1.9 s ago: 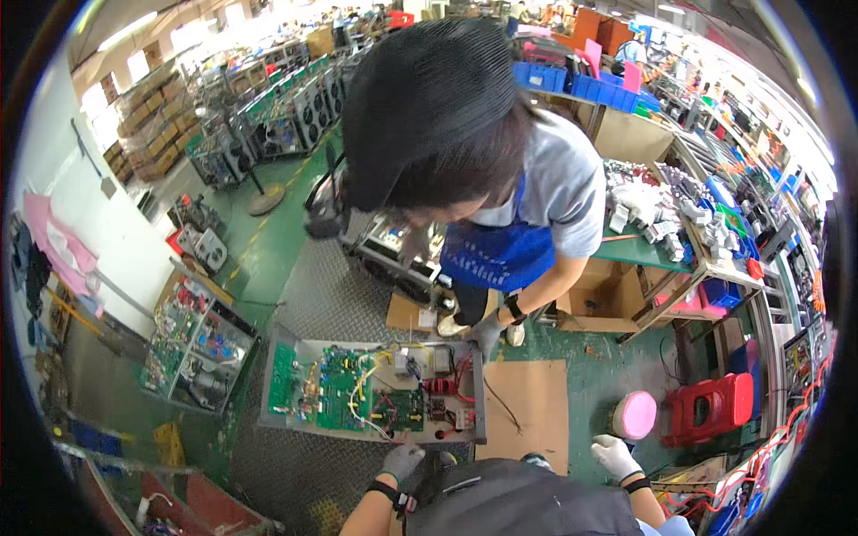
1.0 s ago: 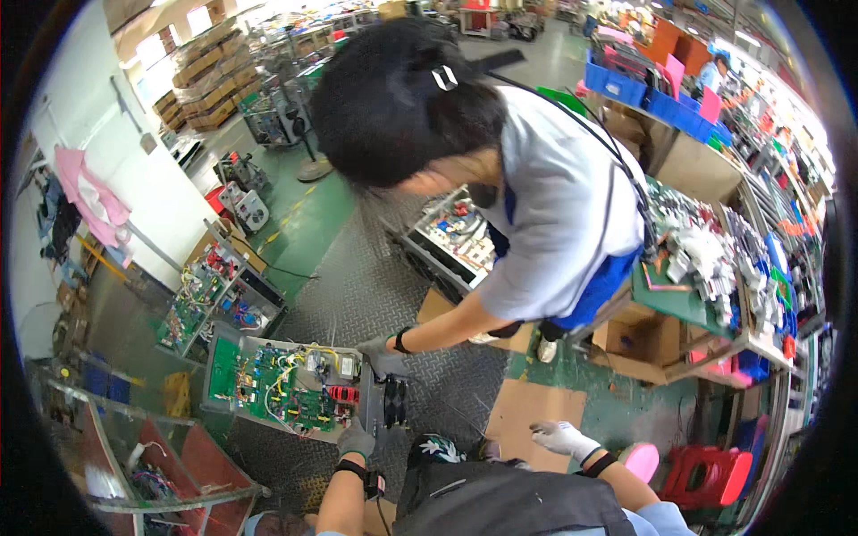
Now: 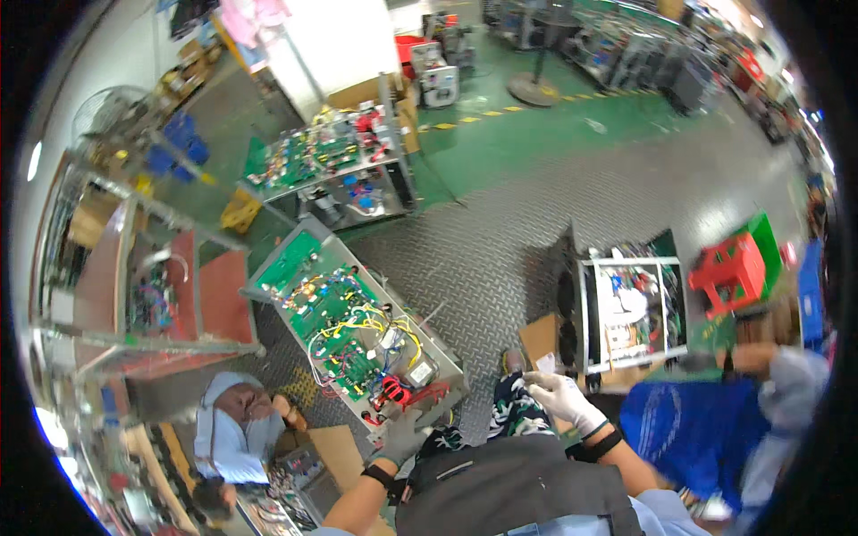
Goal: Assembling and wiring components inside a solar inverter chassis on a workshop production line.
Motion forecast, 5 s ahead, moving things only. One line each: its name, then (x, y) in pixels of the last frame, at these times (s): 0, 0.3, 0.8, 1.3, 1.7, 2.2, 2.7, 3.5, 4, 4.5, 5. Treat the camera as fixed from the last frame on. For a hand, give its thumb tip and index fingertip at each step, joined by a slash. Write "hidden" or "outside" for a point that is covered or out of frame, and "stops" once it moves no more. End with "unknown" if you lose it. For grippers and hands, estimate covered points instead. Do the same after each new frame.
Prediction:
grey cable with white connector: hidden hidden hidden hidden hidden hidden hidden (375, 332) (377, 331) (367, 336) (348, 354)
left hand: (432, 430)/(421, 413) (433, 432)/(413, 417) (431, 389)/(411, 379) (406, 295)/(403, 297) (410, 292)/(405, 307) (368, 338)/(363, 349) (394, 312)/(396, 323) (375, 327)/(370, 329) (381, 325)/(368, 335) (369, 342)/(357, 346) (343, 379)/(343, 383)
right hand: (534, 388)/(530, 376) (573, 318)/(567, 313) (475, 266)/(464, 263) (411, 240)/(398, 248) (407, 274)/(406, 283) (390, 282)/(401, 282) (405, 289)/(416, 291) (398, 306)/(411, 299) (401, 308)/(412, 308) (397, 293)/(403, 298) (408, 306)/(410, 304)

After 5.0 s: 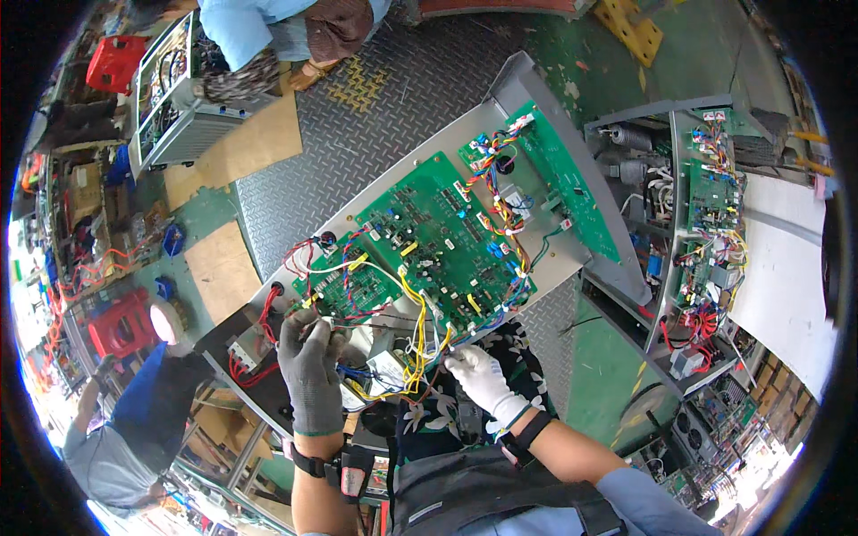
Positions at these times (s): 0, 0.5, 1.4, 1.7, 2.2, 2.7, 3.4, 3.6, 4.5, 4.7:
grey cable with white connector: (369, 326) (345, 352) (385, 296) (358, 295) (380, 245) (381, 247) (384, 245) (381, 247) (373, 260) (373, 260)
left hand: (319, 326)/(314, 315) (301, 349)/(295, 341) (395, 309)/(399, 272) (362, 295)/(372, 283) (368, 255)/(365, 251) (367, 256)/(363, 258) (371, 250)/(366, 252) (372, 248)/(367, 253) (396, 348)/(376, 331) (402, 447)/(393, 438)
right hand: (448, 366)/(452, 356) (432, 364)/(425, 333) (568, 147)/(574, 85) (526, 128)/(535, 86) (536, 132)/(544, 94) (535, 133)/(544, 95) (538, 133)/(546, 95) (537, 132)/(546, 93) (532, 119)/(546, 93) (532, 109)/(550, 74)

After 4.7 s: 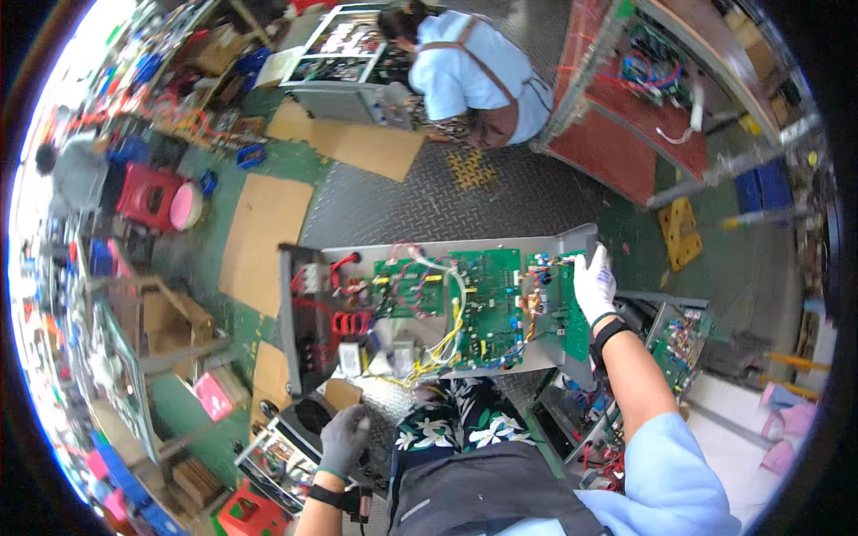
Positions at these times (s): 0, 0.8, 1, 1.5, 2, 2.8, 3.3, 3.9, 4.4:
left hand: (366, 422)/(362, 412) outside outside outside outside outside (177, 495)/(178, 493) (87, 424)/(85, 420) (103, 403)/(105, 398)
right hand: (577, 257)/(597, 243) (375, 354)/(380, 345) (310, 389)/(316, 381) (367, 526)/(369, 516) (357, 532)/(358, 524) (235, 509)/(232, 502) (129, 445)/(128, 441) (124, 442)/(127, 440) (86, 390)/(89, 389)

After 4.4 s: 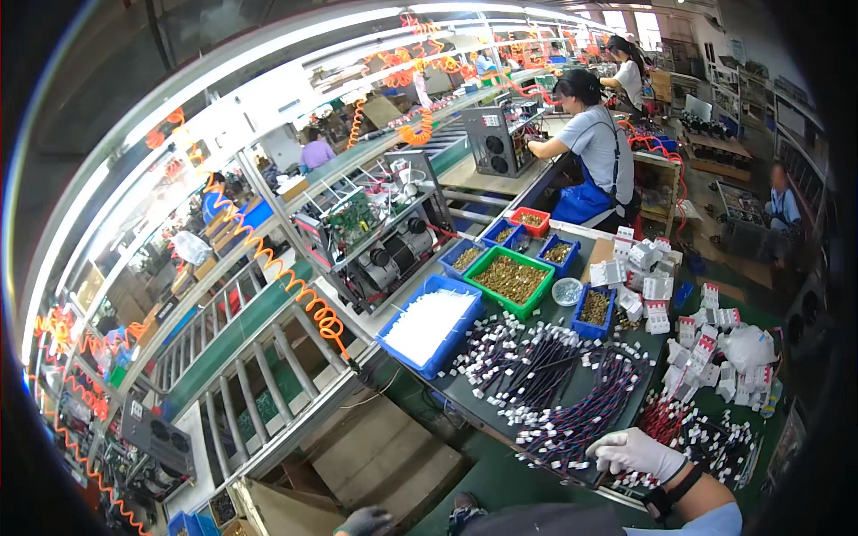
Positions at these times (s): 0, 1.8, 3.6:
left hand: (397, 516)/(393, 506) (368, 380)/(373, 374) unknown
right hand: (598, 453)/(589, 455) (451, 260)/(453, 259) unknown

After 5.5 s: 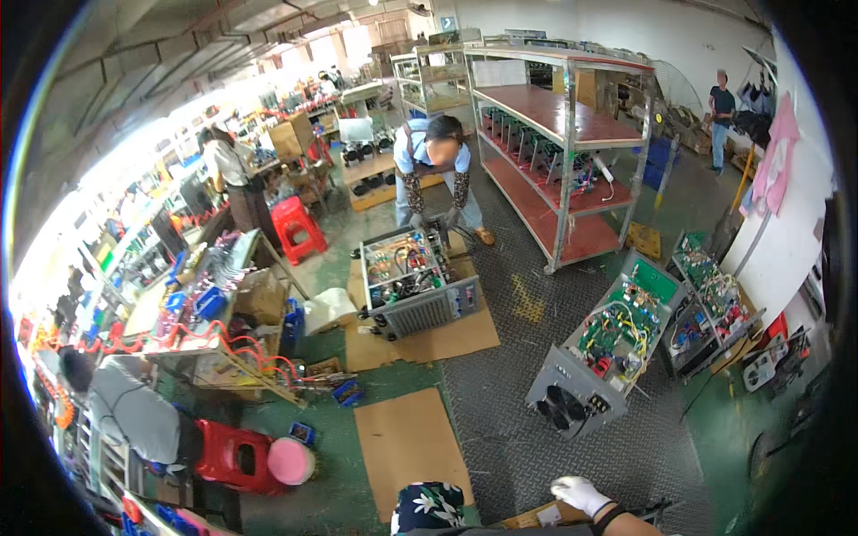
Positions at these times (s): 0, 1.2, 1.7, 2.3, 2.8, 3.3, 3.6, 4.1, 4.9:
open grey inverter chassis with green circuit boards: (416, 279) (409, 280) (406, 274) (398, 258) (367, 239) (342, 226) (477, 305) stops
left hand: outside (406, 364)/(403, 371) (402, 359)/(403, 366) (360, 418)/(367, 426) (333, 400)/(338, 404) (314, 393)/(315, 406) (314, 349)/(309, 355) (449, 304)/(448, 301) (563, 420)/(560, 418)
right hand: (554, 491)/(554, 489) (479, 299)/(478, 301) (468, 298)/(468, 299) (437, 286)/(441, 287) (349, 285)/(353, 287) (323, 279)/(322, 265) (388, 295)/(391, 294) (442, 490)/(443, 501) outside

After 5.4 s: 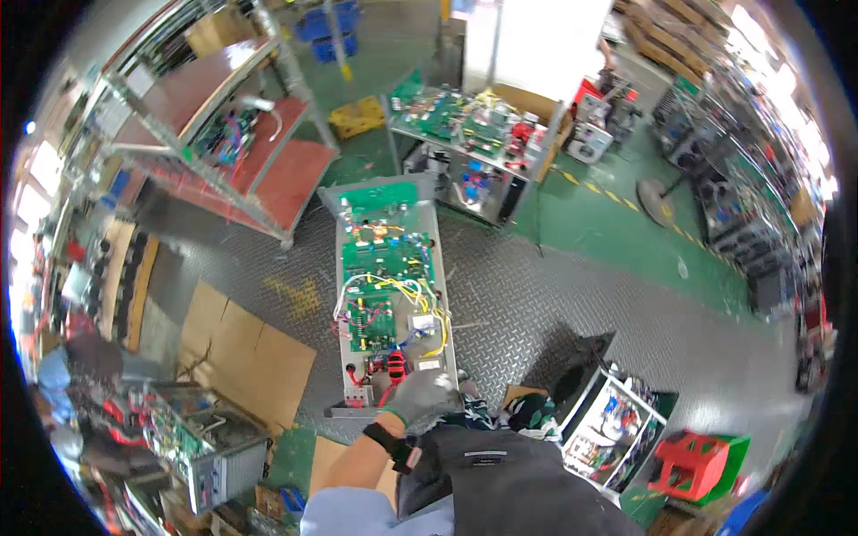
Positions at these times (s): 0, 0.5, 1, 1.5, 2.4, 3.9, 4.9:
bunch of white cable ties: (444, 383) hidden hidden hidden hidden (366, 310) (365, 302)
bundle of red, blue and white wires: (354, 289) (354, 289) (354, 289) (359, 318) (359, 299) (352, 303) (350, 300)
left hand: (438, 395)/(442, 383) (345, 459)/(348, 459) (331, 349)/(340, 356) (383, 303)/(384, 306) (411, 284)/(406, 283) (371, 299)/(373, 301) (368, 291)/(370, 299)
right hand: (583, 471)/(582, 475) (654, 213)/(659, 214) (372, 258)/(364, 254) (410, 299)/(404, 300) (369, 292)/(375, 294) stops

